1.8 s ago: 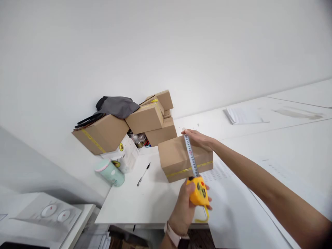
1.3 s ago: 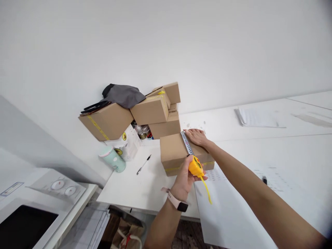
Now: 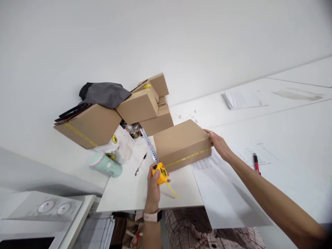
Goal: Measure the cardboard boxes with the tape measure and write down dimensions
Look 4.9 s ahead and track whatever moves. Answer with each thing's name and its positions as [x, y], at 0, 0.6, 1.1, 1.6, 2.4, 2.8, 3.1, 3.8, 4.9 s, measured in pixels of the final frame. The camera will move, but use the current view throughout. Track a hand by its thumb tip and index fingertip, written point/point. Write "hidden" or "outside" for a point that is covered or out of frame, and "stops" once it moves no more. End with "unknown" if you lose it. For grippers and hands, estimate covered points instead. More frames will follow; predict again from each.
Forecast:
yellow tape measure: [160, 173] [157, 147] [195, 166] [204, 171] [201, 175] [197, 197] [214, 217] [177, 148] [171, 138]
oblong cardboard box with yellow tape: [183, 145] [190, 137] [186, 132] [187, 133] [187, 135] [183, 143] [186, 142] stops
red and black pen: [256, 163] [256, 163] [256, 163] [256, 163] [256, 163] [256, 163] [256, 164] [257, 165] [252, 150]
left hand: [158, 168]/[157, 163] [154, 142]/[157, 141] [198, 162]/[195, 158] [211, 168]/[205, 163] [208, 177]/[199, 164] [207, 205]/[195, 182] [225, 238]/[213, 199] [189, 155]/[175, 139] [257, 186]/[241, 164]
right hand: [210, 130]/[203, 129] [202, 111]/[204, 119] [194, 109]/[198, 117] [190, 112]/[198, 117] [193, 112]/[200, 118] [201, 143]/[201, 143] [237, 148]/[230, 144] [253, 160]/[259, 159] [231, 152]/[235, 156]

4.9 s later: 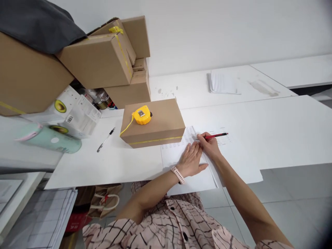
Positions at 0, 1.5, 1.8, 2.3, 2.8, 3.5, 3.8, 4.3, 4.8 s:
red and black pen: [215, 136] [210, 137] [210, 135] [210, 135] [210, 135] [216, 137] [214, 148] [217, 151] [217, 151]
left hand: [209, 164]/[202, 145] [205, 159]/[201, 147] [204, 159]/[202, 148] [204, 159]/[202, 148] [204, 159]/[201, 148] [204, 158]/[202, 148] [203, 158]/[201, 148] [155, 117]/[153, 109] unknown
right hand: [197, 135]/[199, 139] [196, 138]/[201, 141] [197, 138]/[201, 141] [197, 138]/[201, 141] [197, 138]/[202, 141] [203, 134]/[205, 137] [216, 144]/[210, 135] [220, 145]/[214, 138] [220, 145]/[215, 140]

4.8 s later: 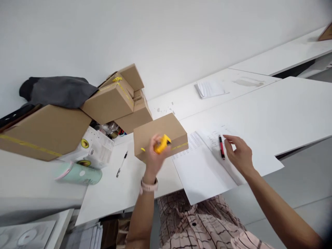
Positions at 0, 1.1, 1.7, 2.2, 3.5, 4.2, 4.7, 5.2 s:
yellow tape measure: hidden [115, 149] [127, 143] [132, 151] [174, 160] [143, 167] [141, 159] [187, 181]
oblong cardboard box with yellow tape: [160, 136] [160, 136] [160, 136] [160, 136] [160, 136] [159, 137] [165, 131] [164, 135]
right hand: [224, 140]/[219, 137] [179, 115]/[183, 117] [171, 121]/[176, 127] [171, 111]/[175, 117] [151, 116]/[155, 119] [182, 128]/[180, 122] [176, 112]/[175, 111] [178, 116]/[169, 114]

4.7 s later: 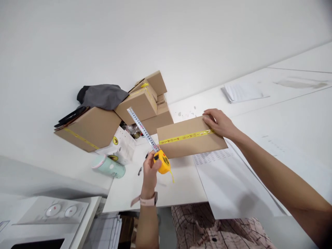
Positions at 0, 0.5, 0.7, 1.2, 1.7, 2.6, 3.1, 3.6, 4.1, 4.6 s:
yellow tape measure: [162, 162] [213, 195] [213, 197] [205, 193] [182, 198] [163, 195] [172, 180] [180, 172] [216, 211] [195, 145]
oblong cardboard box with yellow tape: [191, 137] [190, 140] [191, 141] [191, 141] [191, 142] [192, 154] [199, 143] [200, 137] [205, 135] [205, 135]
red and black pen: [255, 152] [255, 152] [255, 152] [255, 152] [255, 152] [255, 152] [255, 152] [255, 152] [255, 152] [263, 161]
left hand: [161, 160]/[161, 151] [216, 194]/[214, 180] [216, 196]/[214, 181] [211, 196]/[208, 183] [181, 200]/[179, 177] [158, 194]/[157, 180] [167, 179]/[165, 168] [186, 174]/[181, 161] [226, 234]/[213, 188] [201, 153]/[193, 131]
right hand: [204, 118]/[202, 116] [207, 122]/[197, 119] [205, 125]/[190, 119] [197, 129]/[185, 122] [205, 124]/[193, 119] [223, 144]/[225, 125] [235, 133]/[224, 125] [235, 130]/[236, 121] [251, 169]/[248, 158] [263, 157]/[270, 155]

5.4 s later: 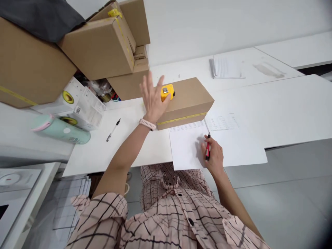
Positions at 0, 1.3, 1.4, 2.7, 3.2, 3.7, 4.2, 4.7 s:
oblong cardboard box with yellow tape: [180, 104] hidden hidden [191, 99] stops
red and black pen: [208, 147] [214, 141] [215, 142] [177, 125] stops
right hand: [205, 143]/[207, 140] [207, 143]/[210, 140] [210, 143]/[212, 141] [173, 130]/[176, 132] stops

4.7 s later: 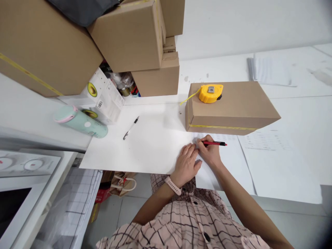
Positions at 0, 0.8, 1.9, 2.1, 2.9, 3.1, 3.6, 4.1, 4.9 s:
yellow tape measure: [211, 93] [211, 93] [211, 93] [211, 93] [241, 127] [232, 126] [164, 91] [177, 94] [177, 97]
red and black pen: [213, 143] [214, 143] [241, 159] [235, 155] stops
left hand: [201, 161]/[200, 150] [201, 161]/[200, 151] [200, 155]/[201, 146] [209, 120]/[210, 109] [256, 129]/[238, 112] [245, 128]/[229, 111] [172, 81]/[165, 85] [186, 85]/[179, 90] [186, 86]/[181, 93]
right hand: [198, 140]/[201, 143] [198, 140]/[202, 143] [241, 154]/[233, 141] [241, 154]/[234, 141] [286, 133]/[246, 132] [273, 123]/[248, 132] [285, 89]/[280, 96] [259, 94]/[258, 104] [256, 94]/[259, 102]

